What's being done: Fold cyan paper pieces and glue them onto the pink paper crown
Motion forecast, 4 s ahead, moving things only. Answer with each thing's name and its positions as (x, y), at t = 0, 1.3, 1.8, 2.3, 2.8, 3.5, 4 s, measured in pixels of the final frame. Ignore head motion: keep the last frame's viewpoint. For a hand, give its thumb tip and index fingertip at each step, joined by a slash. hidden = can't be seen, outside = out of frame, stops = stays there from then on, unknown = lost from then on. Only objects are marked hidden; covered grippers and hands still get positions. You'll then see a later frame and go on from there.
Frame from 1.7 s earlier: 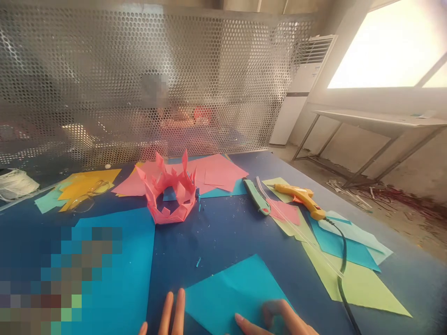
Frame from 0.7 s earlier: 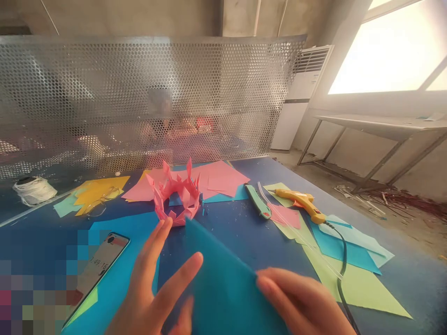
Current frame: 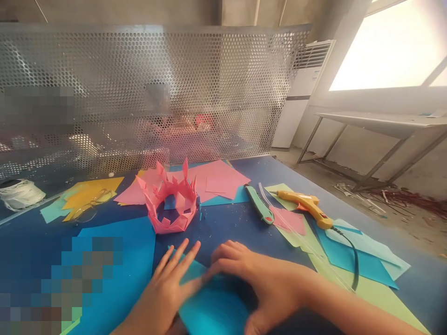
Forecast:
folded cyan paper: (213, 302) (202, 274) (202, 266) stops
left hand: (193, 306)/(213, 270) (193, 280)/(189, 247) (185, 272)/(177, 232) (181, 278)/(196, 275) (187, 279)/(199, 267) (189, 287)/(205, 264) (185, 286)/(203, 258)
right hand: outside/(207, 279) (227, 297)/(211, 293) (223, 287)/(210, 282) (222, 274)/(208, 275) (224, 279)/(212, 283) (225, 281)/(222, 284) (221, 282)/(199, 292)

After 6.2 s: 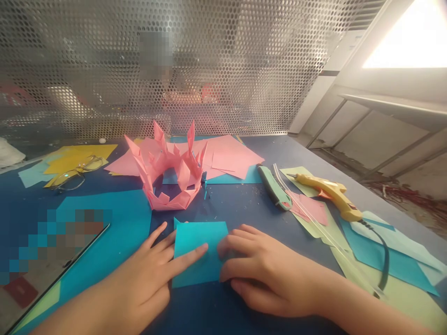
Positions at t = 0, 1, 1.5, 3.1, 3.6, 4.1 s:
folded cyan paper: (201, 253) (217, 314) (229, 287) (229, 279) (221, 269) (222, 271)
right hand: (236, 280)/(226, 286) (217, 309)/(221, 295) (228, 239)/(223, 242) (237, 246)/(225, 230) (243, 247)/(230, 242) (243, 245)/(231, 242)

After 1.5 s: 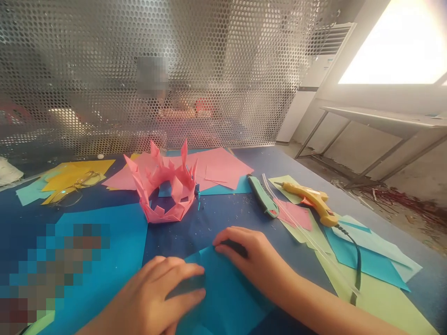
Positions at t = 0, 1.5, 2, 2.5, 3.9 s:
folded cyan paper: (220, 293) (220, 286) (213, 277) stops
right hand: (219, 247)/(214, 250) (228, 254)/(217, 238) (233, 254)/(222, 251) (233, 252)/(222, 250) (242, 273)/(231, 254)

